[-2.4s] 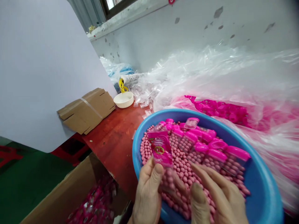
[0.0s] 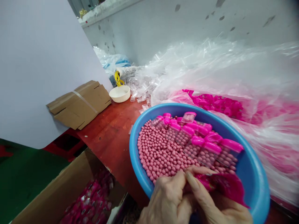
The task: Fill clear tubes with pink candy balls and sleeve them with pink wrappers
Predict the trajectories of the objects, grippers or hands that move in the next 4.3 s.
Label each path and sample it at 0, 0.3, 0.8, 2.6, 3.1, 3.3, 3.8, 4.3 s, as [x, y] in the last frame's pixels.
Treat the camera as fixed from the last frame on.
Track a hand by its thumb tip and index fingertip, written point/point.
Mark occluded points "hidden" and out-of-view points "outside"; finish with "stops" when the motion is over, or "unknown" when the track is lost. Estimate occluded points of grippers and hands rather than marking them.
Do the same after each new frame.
clear candy tube with pink wrapper sleeve: [213, 185] [207, 179] [206, 179] [195, 166] [195, 166] [199, 168] [206, 172] [203, 172]
left hand: [195, 191]/[200, 177] [194, 183]/[199, 177] [201, 188]/[202, 175] [195, 179]/[179, 166] [195, 177]/[178, 162] [197, 181]/[181, 167] [199, 189]/[185, 180] [199, 185]/[181, 181]

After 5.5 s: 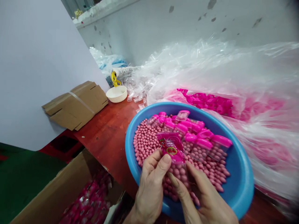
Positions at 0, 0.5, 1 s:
left hand: [168, 152]/[170, 151] [170, 152]/[181, 158] [177, 164]/[187, 165]
right hand: [174, 176]/[182, 160] [169, 180]/[169, 167] [173, 182]/[172, 164]

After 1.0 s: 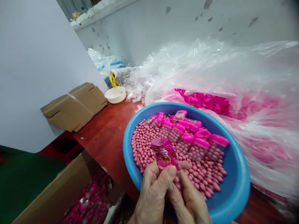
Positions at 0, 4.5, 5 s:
clear candy tube with pink wrapper sleeve: [168, 162] [179, 170] [175, 172]
left hand: [174, 164]/[184, 165] [176, 169]/[181, 171] [157, 156]/[167, 168]
right hand: [170, 182]/[170, 164] [182, 165]/[180, 165] unknown

